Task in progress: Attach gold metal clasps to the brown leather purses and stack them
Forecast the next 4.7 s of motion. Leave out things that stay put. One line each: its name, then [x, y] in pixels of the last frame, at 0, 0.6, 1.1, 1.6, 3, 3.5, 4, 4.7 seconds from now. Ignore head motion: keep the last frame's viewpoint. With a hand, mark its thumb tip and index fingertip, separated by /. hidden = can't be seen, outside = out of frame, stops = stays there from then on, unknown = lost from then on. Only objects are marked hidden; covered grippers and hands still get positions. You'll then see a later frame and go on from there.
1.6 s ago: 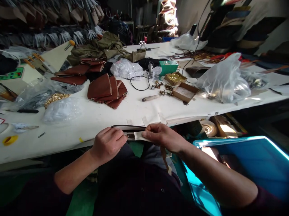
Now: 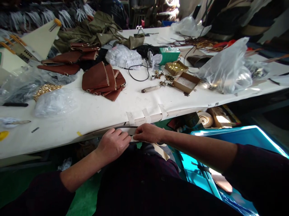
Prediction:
brown leather purse: [129, 135] [130, 138] [136, 149] [133, 145] [154, 135] hidden hidden hidden
brown leather purse with front zipper: [95, 77] [95, 77] [95, 77] [95, 77] [95, 77] [95, 77] [94, 75] [111, 114]
tan tape backing strip: [160, 151] [167, 156] [184, 160] [185, 145] hidden hidden hidden hidden
left hand: [129, 140]/[128, 140] [129, 142]/[132, 140] [131, 153]/[136, 154] [122, 149]/[133, 147] [142, 136]/[147, 134] [106, 91]/[104, 85] [90, 78]/[82, 77] [100, 104]/[93, 86]
right hand: [135, 138]/[139, 141] [134, 141]/[143, 145] [150, 152]/[152, 153] [182, 118]/[180, 125] [169, 135]/[172, 137] unknown

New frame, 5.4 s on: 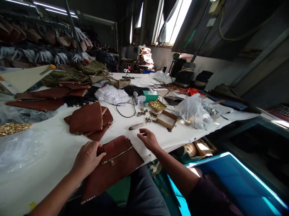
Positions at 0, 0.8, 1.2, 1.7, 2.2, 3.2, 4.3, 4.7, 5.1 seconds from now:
brown leather purse with front zipper: [113, 165] [108, 160] [109, 191] [106, 206] [104, 212] [100, 212] [115, 198] [113, 203] [112, 206]
gold metal clasp: hidden [146, 129] [105, 156] [101, 174] [107, 174] [106, 183] [136, 172] [132, 188] [131, 191]
left hand: [104, 150]/[101, 147] [99, 145]/[102, 138] [104, 161]/[106, 164] [100, 174]/[103, 171] [104, 174]/[102, 180] [108, 172]/[100, 189] [125, 184]/[126, 172] [111, 182]/[114, 180] [109, 189]/[107, 191]
right hand: [139, 134]/[139, 131] [145, 127]/[145, 128] [107, 158]/[103, 155] [101, 180]/[101, 163] [109, 178]/[111, 166] [109, 175]/[109, 178] [137, 173]/[137, 175] [134, 186]/[134, 188] [133, 189]/[131, 189]

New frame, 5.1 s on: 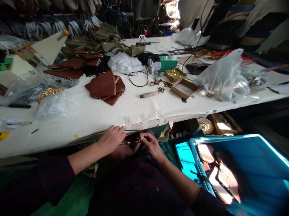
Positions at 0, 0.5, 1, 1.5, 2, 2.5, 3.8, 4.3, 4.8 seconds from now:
brown leather purse with front zipper: [126, 146] [119, 144] [114, 145] [117, 144] [118, 145] [118, 144] [121, 144] [119, 141] [111, 145]
gold metal clasp: [140, 139] [130, 132] [124, 133] [125, 134] [128, 136] [128, 135] [127, 138] [123, 138] [113, 127]
left hand: [123, 136]/[121, 137] [118, 137]/[120, 135] [116, 139]/[118, 137] [119, 139]/[128, 130] [122, 142]/[129, 136] [122, 141]/[125, 140] [124, 144]/[131, 140] [115, 137]/[127, 131] [114, 129]/[118, 126]
right hand: [141, 137]/[140, 138] [130, 135]/[130, 137] [124, 134]/[124, 136] [127, 136]/[127, 139] [128, 138]/[130, 140] [124, 139]/[129, 141] [125, 140]/[129, 143] [126, 136]/[125, 127] [118, 122]/[121, 118]

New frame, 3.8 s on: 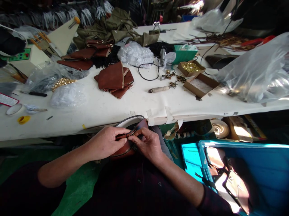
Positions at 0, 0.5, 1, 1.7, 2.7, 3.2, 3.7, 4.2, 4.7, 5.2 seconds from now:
brown leather purse with front zipper: [124, 139] [123, 137] [114, 139] [111, 136] [117, 143] [114, 141] [99, 122] [96, 126] [128, 129] [123, 122]
gold metal clasp: [131, 134] [127, 134] [118, 122] [115, 118] [118, 118] [117, 119] [107, 127] hidden hidden hidden
left hand: [127, 140]/[135, 137] [119, 132]/[131, 127] [118, 124]/[123, 121] [114, 125]/[123, 118] [114, 124]/[121, 117] [114, 125]/[120, 117] [104, 132]/[111, 117] [103, 143]/[107, 128] [128, 160]/[131, 138] [139, 143]/[138, 126]
right hand: [129, 136]/[133, 139] [130, 133]/[130, 123] [123, 117]/[126, 113] [119, 122]/[122, 128] [117, 119]/[122, 128] [116, 120]/[121, 125] [109, 122]/[112, 125] [106, 130]/[111, 131] [138, 126]/[138, 130] [143, 123]/[143, 127]

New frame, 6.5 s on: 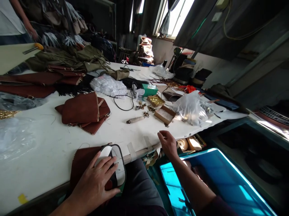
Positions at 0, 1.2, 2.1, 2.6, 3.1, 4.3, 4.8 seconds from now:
brown leather purse with front zipper: [95, 171] [96, 165] [96, 168] [95, 171] [94, 172] [95, 168] [96, 168]
small metal backing plate: hidden hidden [157, 131] [117, 165] stops
wooden-handled awl: [135, 120] [135, 120] [135, 120] [135, 120] [135, 120] [135, 120] [130, 131]
left hand: [123, 189]/[120, 167] [117, 182]/[120, 166] [119, 186]/[119, 167] [118, 189]/[117, 165] [117, 190]/[115, 166] [118, 188]/[118, 167] [118, 187]/[118, 165]

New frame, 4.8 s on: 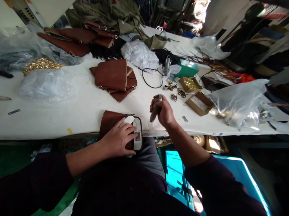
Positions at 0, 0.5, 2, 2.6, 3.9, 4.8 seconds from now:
brown leather purse with front zipper: [120, 131] [118, 132] [119, 135] [154, 167] [147, 145] [148, 145]
wooden-handled awl: [156, 108] [145, 123] [146, 148] [147, 135] [142, 123] [142, 127]
left hand: [136, 152]/[139, 136] [136, 153]/[139, 135] [138, 156]/[139, 137] [141, 155]/[138, 153] [138, 141]/[137, 141] [139, 138]/[138, 139]
right hand: [156, 99]/[153, 98] [141, 112]/[143, 121] [139, 146]/[142, 150] [155, 150]/[155, 145] [146, 108]/[147, 120] [141, 115]/[146, 126]

